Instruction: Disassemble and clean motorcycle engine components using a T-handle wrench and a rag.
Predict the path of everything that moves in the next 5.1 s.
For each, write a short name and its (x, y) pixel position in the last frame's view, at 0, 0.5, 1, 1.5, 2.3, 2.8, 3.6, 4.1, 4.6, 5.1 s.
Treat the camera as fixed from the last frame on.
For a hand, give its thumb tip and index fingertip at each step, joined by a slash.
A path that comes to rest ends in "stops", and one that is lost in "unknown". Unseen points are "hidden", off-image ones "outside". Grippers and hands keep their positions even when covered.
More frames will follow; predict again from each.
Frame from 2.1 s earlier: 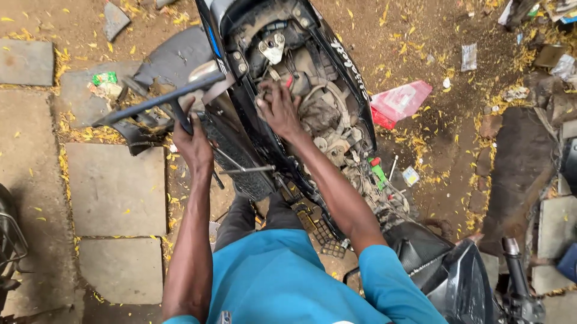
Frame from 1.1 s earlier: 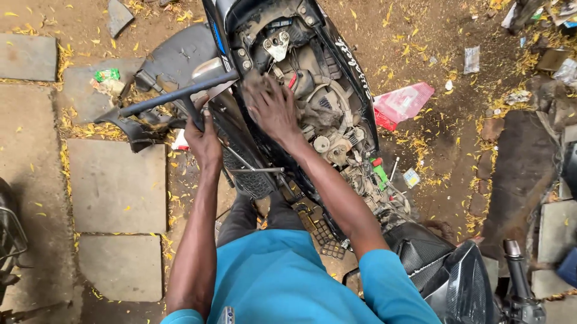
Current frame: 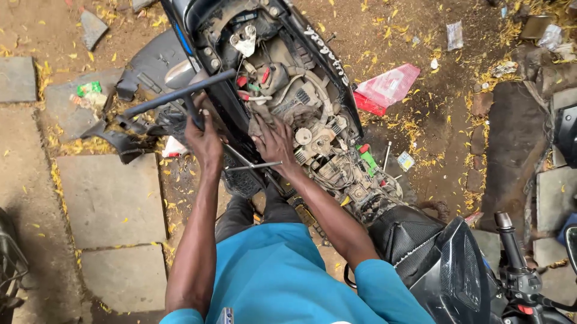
dirty grey-brown rag: (263, 121) (266, 120) (275, 119) (292, 115) (293, 117) (290, 116) (288, 112) (291, 117) (294, 121) (295, 122)
large blue T-handle wrench: (191, 108) (194, 113) (197, 112) (189, 116) (196, 104) (201, 103) (197, 106) (183, 118) (190, 112) (186, 115)
left hand: (209, 113)/(204, 96) (209, 116)/(205, 99) (212, 115)/(210, 99) (206, 114)/(207, 102) (211, 106)/(212, 93) (216, 106)/(216, 93) (212, 107)/(212, 93) (202, 113)/(200, 98) (209, 109)/(211, 97) (204, 111)/(204, 98)
right hand: (254, 139)/(261, 114) (248, 131)/(262, 103) (256, 141)/(259, 116) (289, 104)/(294, 92) (311, 103)/(310, 94) (307, 102)/(307, 98) (280, 111)/(291, 88) (284, 106)/(305, 83) (270, 129)/(270, 125) (294, 119)/(292, 123)

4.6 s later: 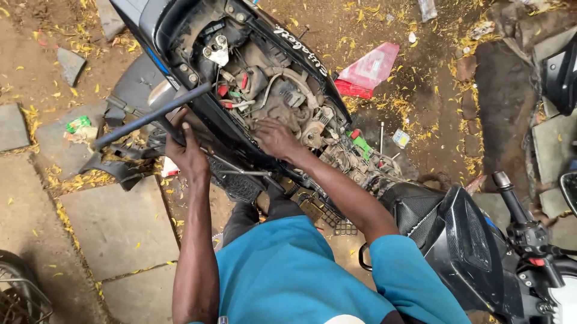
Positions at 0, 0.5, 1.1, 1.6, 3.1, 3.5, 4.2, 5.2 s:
dirty grey-brown rag: (278, 119) (278, 120) (284, 123) (279, 117) (279, 105) (263, 73) (289, 61) (290, 84)
large blue T-handle wrench: (168, 128) (164, 131) (167, 128) (171, 122) (151, 118) (148, 121) (139, 126) (165, 114)
thin steel T-handle wrench: (200, 149) (197, 151) (199, 149) (203, 146) (179, 142) (177, 144) (170, 147) (187, 140)
left hand: (187, 122)/(186, 109) (181, 124)/(180, 111) (185, 124)/(182, 110) (188, 120)/(187, 107) (167, 118)/(166, 105) (165, 120)/(163, 107) (158, 122)/(156, 110) (183, 121)/(183, 108)
right hand: (255, 131)/(255, 127) (277, 117)/(276, 121) (262, 136)/(259, 114) (256, 133)/(249, 112) (286, 107)/(285, 99) (253, 76)/(263, 62) (297, 60)/(295, 62) (286, 101)/(290, 86)

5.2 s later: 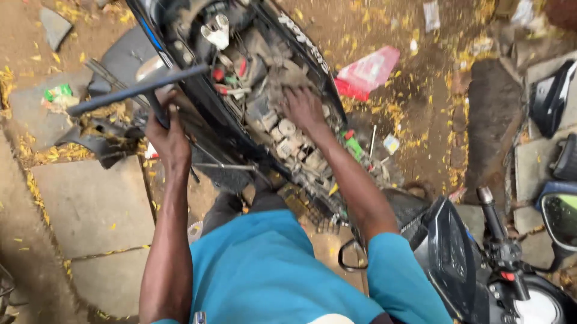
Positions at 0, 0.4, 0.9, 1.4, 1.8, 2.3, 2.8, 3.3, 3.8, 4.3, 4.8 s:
dirty grey-brown rag: (287, 86) (359, 119) (289, 106) (284, 101) (287, 111) (270, 115) (361, 107) (361, 127) (282, 139) (285, 148) (281, 144)
large blue T-handle wrench: (155, 104) (145, 111) (164, 108) (158, 117) (146, 127) (138, 138) (158, 137) (181, 143) (189, 141) stops
thin steel T-handle wrench: (176, 133) (172, 136) (182, 134) (173, 140) (165, 148) (162, 157) (172, 159) (189, 161) (193, 161) (196, 155) (193, 159)
left hand: (174, 113)/(175, 100) (164, 110)/(164, 95) (182, 109)/(184, 96) (175, 116)/(175, 101) (163, 125)/(163, 112) (155, 136)/(154, 122) (175, 140)/(178, 127) (195, 145)/(201, 133) (202, 145)/(208, 135) (208, 143)/(214, 134) (205, 147)/(212, 137)
right hand: (281, 102)/(287, 88) (376, 104)/(371, 99) (260, 134)/(258, 118) (265, 136)/(260, 134) (266, 140)/(268, 134) (282, 136)/(282, 135) (386, 100)/(372, 96) (378, 136)/(380, 122) (253, 144)/(259, 135) (248, 144)/(248, 138) (243, 136)/(244, 131)

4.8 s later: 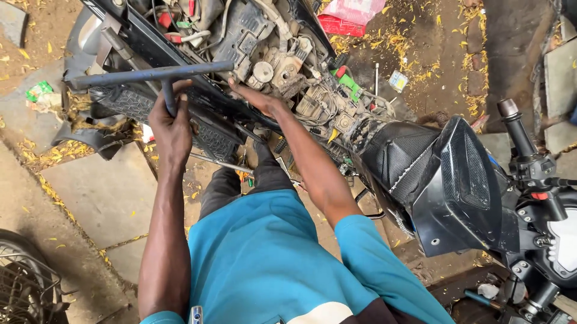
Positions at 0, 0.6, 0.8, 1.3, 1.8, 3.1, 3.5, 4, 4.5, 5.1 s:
dirty grey-brown rag: (275, 90) (297, 81) (361, 70) (284, 88) (302, 97) (288, 114) (279, 89) (270, 104) (290, 115) (293, 119)
large blue T-handle wrench: (169, 92) (152, 99) (160, 96) (159, 96) (137, 108) (131, 102) (121, 96) (114, 87) (106, 87) (117, 88)
thin steel T-handle wrench: (173, 112) (162, 120) (168, 120) (163, 120) (140, 129) (161, 131) (148, 125) stops
left hand: (184, 96)/(187, 84) (168, 104)/(172, 90) (176, 97)/(178, 84) (174, 98)/(177, 84) (154, 114)/(156, 99) (154, 111)/(156, 100) (144, 104)/(146, 91) (140, 94)/(144, 83) (137, 93)/(139, 81) (142, 93)/(148, 83)
right hand: (231, 87)/(233, 85) (315, 68)/(311, 76) (397, 60)/(385, 60) (270, 89)/(274, 85) (297, 116)/(292, 107) (286, 109)/(283, 105) (260, 110)/(259, 95) (265, 115)/(258, 96) (271, 122)/(265, 102) (264, 110)/(265, 116)

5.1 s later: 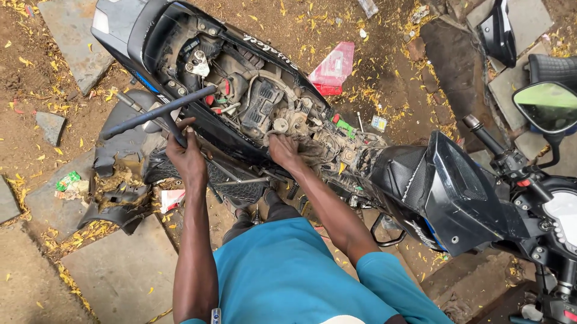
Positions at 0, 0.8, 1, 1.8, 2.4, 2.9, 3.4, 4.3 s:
dirty grey-brown rag: (302, 149) (302, 148) (297, 141) (308, 142) (303, 123) (299, 127) (296, 127) (307, 129)
large blue T-handle wrench: (171, 125) (172, 130) (172, 132) (179, 126) (187, 120) (189, 121) (188, 123) (196, 116)
thin steel T-handle wrench: (195, 149) (197, 154) (195, 155) (201, 148) (204, 141) (205, 141) (204, 143) (212, 136)
left hand: (190, 128)/(194, 120) (190, 133)/(195, 125) (189, 134)/(192, 126) (198, 130)/(201, 121) (204, 124)/(207, 116) (206, 125)/(209, 118) (204, 127)/(208, 120) (212, 122)/(216, 114)
right hand: (276, 146)/(277, 151) (282, 137)/(279, 139) (282, 141)/(280, 134) (318, 142)/(321, 140) (303, 127)/(303, 127) (282, 135)/(280, 124) (287, 134)/(281, 128) (307, 145)/(310, 133)

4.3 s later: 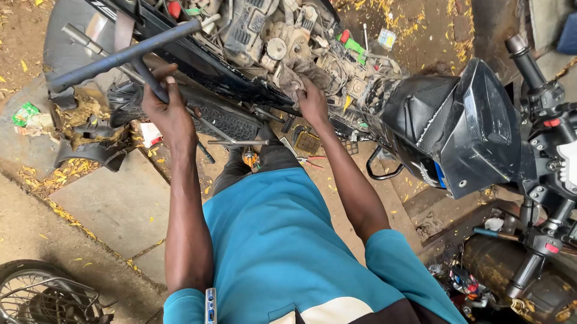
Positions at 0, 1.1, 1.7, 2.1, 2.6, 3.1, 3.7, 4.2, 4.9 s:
large blue T-handle wrench: (145, 72) (153, 76) (155, 77) (103, 79) (73, 87) (78, 87) (129, 63) (91, 116) (70, 224)
thin steel T-handle wrench: (173, 99) (177, 101) (178, 101) (149, 103) (141, 107) (142, 109) (196, 115) (200, 117) (225, 123)
left hand: (171, 79)/(174, 68) (177, 79)/(181, 71) (177, 80)/(181, 71) (146, 80)/(144, 69) (119, 79)/(115, 69) (124, 81)/(124, 70) (157, 64)/(140, 38) (132, 112)/(90, 78) (76, 216)/(57, 168)
right hand: (300, 90)/(304, 74) (299, 87)/(300, 76) (323, 69)/(316, 74) (332, 74)/(340, 61) (297, 89)/(295, 80) (272, 100)/(267, 93) (212, 151)/(194, 120) (211, 160)/(196, 137) (222, 160)/(211, 149)

